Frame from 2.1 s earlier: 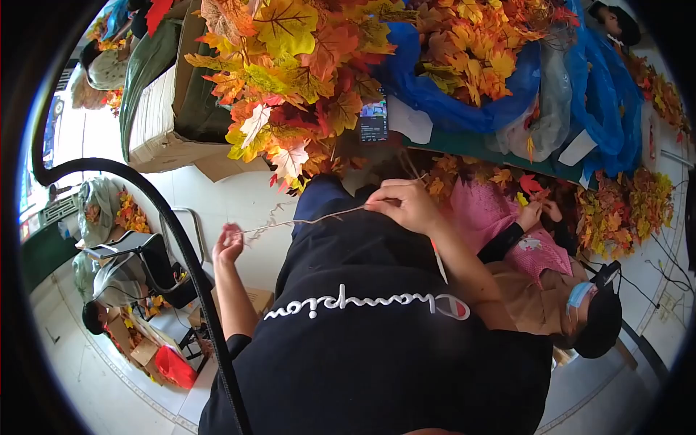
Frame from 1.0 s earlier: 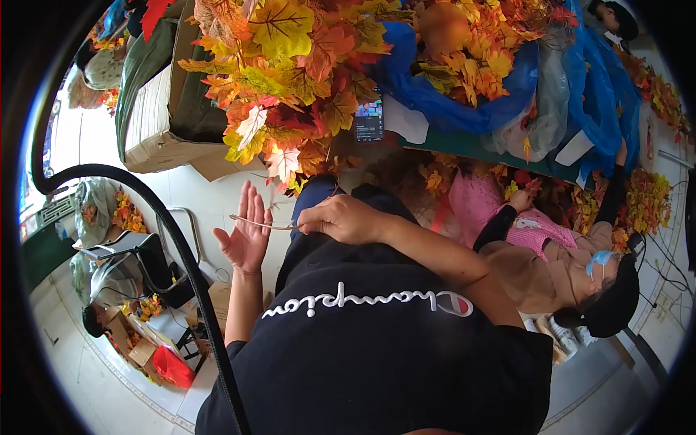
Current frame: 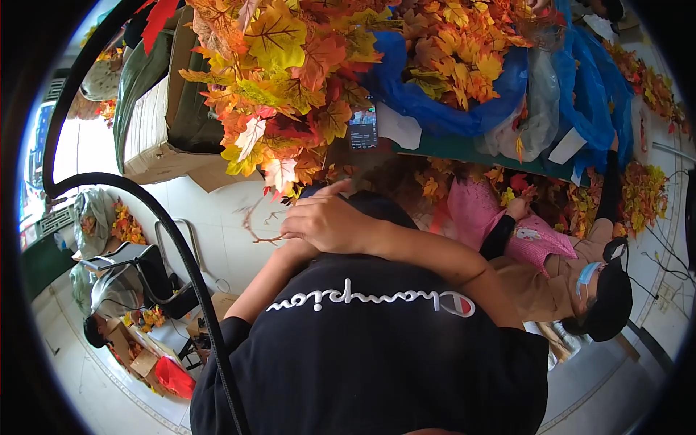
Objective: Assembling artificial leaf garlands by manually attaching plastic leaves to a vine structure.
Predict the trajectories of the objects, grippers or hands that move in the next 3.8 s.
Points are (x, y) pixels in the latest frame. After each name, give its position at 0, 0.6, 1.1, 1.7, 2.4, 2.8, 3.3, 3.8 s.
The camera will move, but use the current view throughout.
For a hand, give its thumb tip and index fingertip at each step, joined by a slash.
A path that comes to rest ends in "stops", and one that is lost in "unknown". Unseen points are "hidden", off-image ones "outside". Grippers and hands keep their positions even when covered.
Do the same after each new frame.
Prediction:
brown plastic vine stem with loop end: (272, 237) (334, 207) (364, 170) (338, 182) (460, 209) (543, 236) (348, 180) (574, 296)
left hand: (328, 217)/(328, 190) (293, 190)/(319, 188) (380, 191)/(391, 215) (347, 197)/(345, 204) (171, 234)/(176, 233) (221, 230)/(221, 227) (306, 206)/(315, 198) (248, 136)/(231, 109)
right hand: (296, 235)/(287, 232) (370, 199)/(363, 191) (374, 165)/(367, 162) (352, 195)/(357, 206) (475, 178)/(474, 185) (641, 225)/(627, 233) (369, 188)/(359, 191) (639, 345)/(643, 338)

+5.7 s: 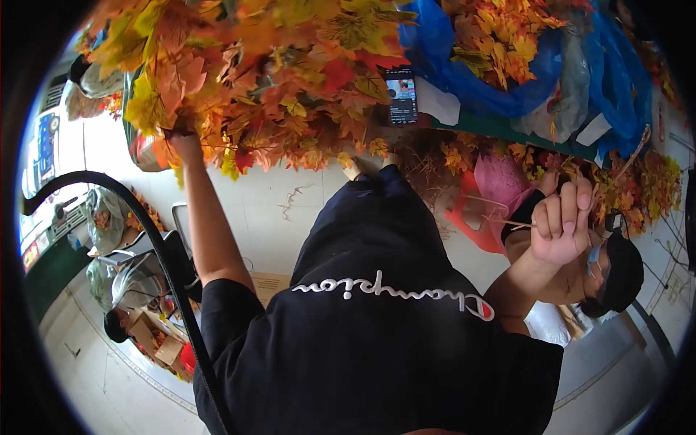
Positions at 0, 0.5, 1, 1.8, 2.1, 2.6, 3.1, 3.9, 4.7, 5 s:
brown plastic vine stem with loop end: (530, 225) (561, 157) (504, 186) (564, 279) (597, 320) (630, 214) (484, 142) (470, 102) (433, 127) (425, 129)
autumn leaf garland: (201, 76) (110, 139) (104, 148) (235, 77) (287, 80) outside stops
left hand: (187, 113)/(176, 107) (91, 169)/(95, 168) (80, 167)/(78, 167) (208, 132)/(222, 114) (253, 137)/(264, 120) (336, 191)/(337, 182) (431, 171)/(446, 136) (476, 129)/(487, 136) (419, 102)/(433, 97) (411, 88)/(424, 88)
right hand: (586, 210)/(584, 205) (556, 179)/(545, 174) (551, 161)/(540, 160) (632, 282)/(618, 292) (630, 384)/(629, 380) (623, 225)/(607, 232) (496, 172)/(480, 181) (528, 124)/(514, 103) (451, 132)/(439, 129) (468, 136)/(443, 135)

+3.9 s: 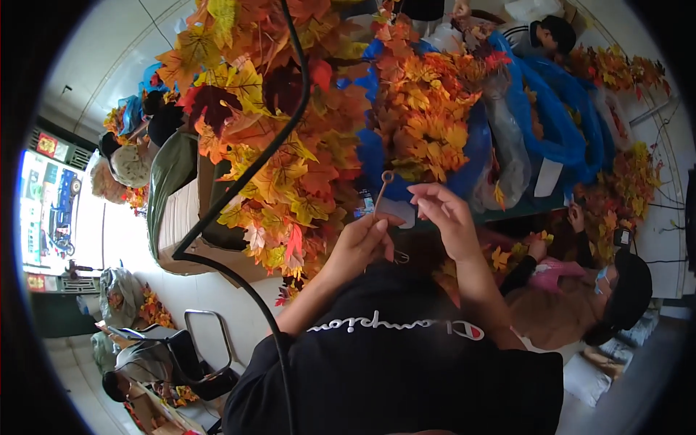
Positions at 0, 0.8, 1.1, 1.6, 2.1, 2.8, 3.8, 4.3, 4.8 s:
brown plastic vine stem with loop end: (378, 202) (363, 227) (359, 230) (371, 231) (390, 269) (359, 248) (371, 239) (377, 239) (370, 243)
left hand: (384, 219)/(401, 223) (347, 211)/(358, 207) (342, 204)/(353, 202) (348, 207)/(361, 207) (388, 286)/(397, 284) (360, 247)/(365, 243) (359, 230)/(366, 231) (365, 227)/(374, 232) (364, 235)/(374, 239)
right hand: (424, 202)/(413, 192) (378, 228)/(372, 229) (392, 228)/(377, 233) (386, 236)/(382, 236) (406, 235)/(401, 239) (373, 254)/(376, 250) (394, 182)/(394, 177) (412, 151)/(413, 149) (403, 150)/(404, 150)

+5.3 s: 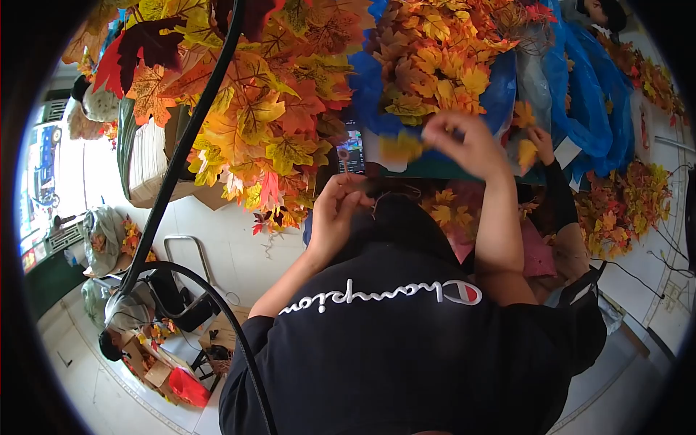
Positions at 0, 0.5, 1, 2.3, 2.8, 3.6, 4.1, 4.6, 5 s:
brown plastic vine stem with loop end: (364, 198) (369, 186) (363, 185) (366, 182) (371, 174) (387, 175) (371, 159) (364, 140) (352, 182)
yellow-green leaf sprig: (400, 147) (389, 215) (385, 216) (387, 214) (383, 212) (399, 188) (401, 125) (404, 127) (333, 140)
left hand: (354, 188)/(357, 181) (367, 183)/(370, 183) (367, 187)/(368, 185) (365, 183)/(370, 187) (360, 176)/(362, 181) (381, 175)/(389, 178) (374, 163)/(378, 154) (368, 164)/(370, 156) (341, 166)/(343, 162)
right hand: (431, 136)/(430, 135) (385, 197)/(390, 188) (381, 195)/(387, 184) (377, 190)/(386, 184) (377, 190)/(376, 184) (398, 160)/(397, 155) (392, 161)/(392, 152) (381, 158)/(378, 141) (453, 101)/(455, 99)

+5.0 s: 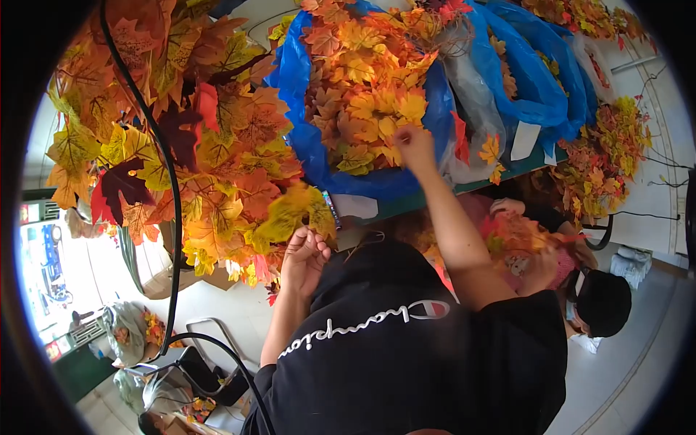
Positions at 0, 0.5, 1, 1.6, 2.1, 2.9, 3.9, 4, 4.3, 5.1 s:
brown plastic vine stem with loop end: (321, 245) (327, 242) (336, 227) (318, 221) (318, 220) (345, 203) (330, 236) (328, 235) (322, 238) (329, 227)
yellow-green leaf sprig: (294, 214) (307, 215) (325, 197) (311, 200) (311, 199) (329, 179) (315, 199) stops
bunch of orange-brown leaves: hidden hidden (502, 63) (502, 63) (502, 63) (509, 85) (322, 96) (319, 98) (320, 112) (332, 110)
left hand: (308, 234)/(308, 230) (312, 235)/(312, 231) (317, 212)/(325, 212) (308, 213)/(315, 213) (309, 213)/(316, 214) (320, 198)/(325, 199) (314, 221)/(320, 218) (313, 222)/(319, 219) (307, 224)/(311, 221) (315, 221)/(320, 217)
right hand: (394, 137)/(396, 134) (390, 162)/(386, 160) (443, 96)/(442, 97) (275, 153)/(278, 142) (275, 149)/(277, 134) (489, 95)/(491, 100) (345, 101)/(338, 81) (345, 105)/(338, 83) (348, 105)/(344, 88) (327, 76)/(329, 75)

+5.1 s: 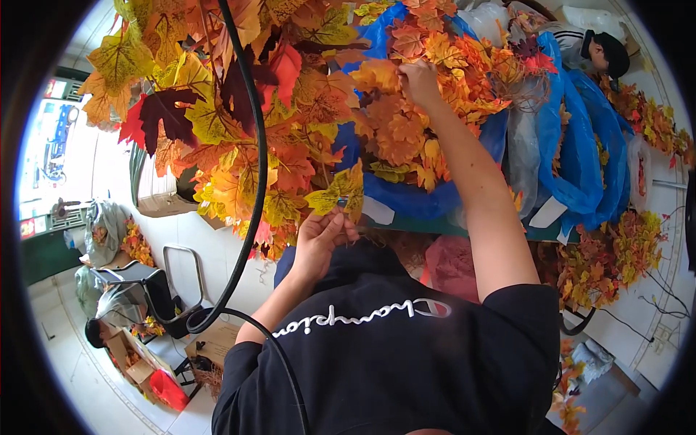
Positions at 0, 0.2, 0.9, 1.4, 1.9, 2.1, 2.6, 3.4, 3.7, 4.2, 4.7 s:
brown plastic vine stem with loop end: (348, 226) (354, 229) (361, 218) (375, 217) (371, 207) (371, 207) (356, 199) (365, 198) (358, 207) (352, 201) (346, 195)
yellow-green leaf sprig: (339, 194) (355, 196) (367, 171) (354, 174) (379, 186) (375, 182) (359, 172) (356, 155) (376, 162) (364, 211) (338, 145)
tan-orange leaf sprig: (389, 76) (397, 85) (394, 241) (406, 182) (408, 180) (404, 175) (383, 172) (397, 175) (377, 212) (368, 201) (358, 191)
red-orange leaf sprig: hidden hidden hidden hidden hidden hidden hidden hidden hidden (404, 38) (409, 125)
left hand: (337, 216)/(342, 214) (347, 218)/(354, 214) (353, 201)/(357, 196) (365, 201)/(371, 195) (370, 203)/(376, 198) (370, 205)/(373, 197) (355, 198)/(360, 185) (364, 199)/(369, 194) (371, 224)/(379, 222) (354, 245)/(356, 246) (355, 200)/(361, 198)
right hand: (399, 77)/(401, 77) (400, 78)/(404, 77) (382, 221)/(381, 219) (393, 203)/(381, 201) (388, 202)/(375, 201) (383, 201)/(373, 203) (372, 193)/(359, 194) (379, 199)/(375, 197) (386, 147)/(382, 146) (419, 35)/(423, 38) (434, 140)/(430, 133)

